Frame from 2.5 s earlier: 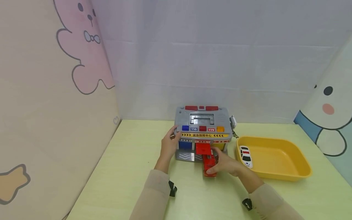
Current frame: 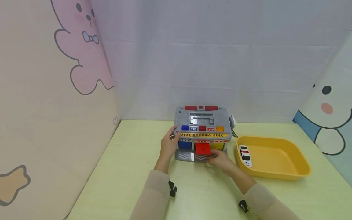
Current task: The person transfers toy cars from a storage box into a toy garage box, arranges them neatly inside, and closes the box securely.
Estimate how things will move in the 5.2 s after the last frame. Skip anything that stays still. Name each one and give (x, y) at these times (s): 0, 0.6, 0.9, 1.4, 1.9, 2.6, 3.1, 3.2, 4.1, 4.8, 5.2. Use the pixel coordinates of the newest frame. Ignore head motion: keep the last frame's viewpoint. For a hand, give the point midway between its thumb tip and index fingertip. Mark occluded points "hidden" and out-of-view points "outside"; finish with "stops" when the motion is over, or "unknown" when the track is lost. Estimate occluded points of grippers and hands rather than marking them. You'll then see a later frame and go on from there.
right hand: (205, 157) (207, 157) (207, 155) (210, 146) (207, 141) (206, 140) (206, 140) (206, 140) (206, 141) (218, 144) (231, 143)

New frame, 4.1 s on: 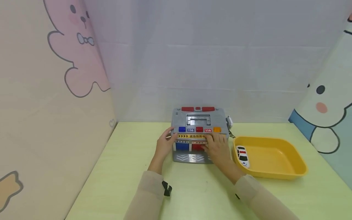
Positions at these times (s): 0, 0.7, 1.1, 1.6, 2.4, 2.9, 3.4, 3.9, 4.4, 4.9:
right hand: (204, 142) (215, 145) (228, 144) (241, 143) (245, 144) (244, 146) (242, 148) (241, 150) (241, 152) (243, 154)

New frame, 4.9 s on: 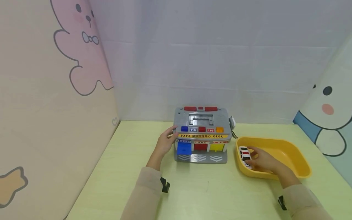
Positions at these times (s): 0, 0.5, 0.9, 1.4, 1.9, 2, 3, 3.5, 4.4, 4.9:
white toy police car: (245, 157) (246, 158) (247, 158) (250, 158) (255, 154) (254, 152) (242, 155) (234, 159) (224, 162) (217, 165)
right hand: (245, 155) (245, 156) (246, 156) (249, 154) (255, 150) (254, 148) (242, 150) (235, 153) (224, 156) (217, 159)

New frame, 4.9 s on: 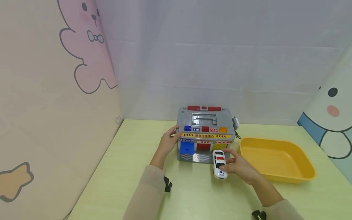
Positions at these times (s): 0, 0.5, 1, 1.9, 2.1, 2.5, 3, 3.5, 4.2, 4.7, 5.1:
white toy police car: (219, 164) (211, 165) (201, 166) (191, 164) (190, 164) (188, 163) (188, 162) (187, 159) (186, 156) hidden hidden
right hand: (220, 158) (211, 159) (202, 159) (192, 156) (191, 156) (189, 155) (190, 156) (190, 160) (190, 162) (191, 158) (190, 159)

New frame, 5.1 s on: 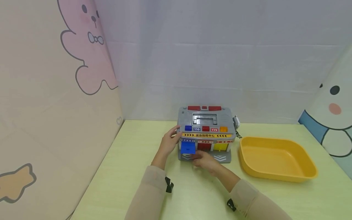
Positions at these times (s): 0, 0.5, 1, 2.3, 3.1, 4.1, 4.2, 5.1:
right hand: (191, 159) (192, 156) (193, 155) (196, 142) (194, 142) stops

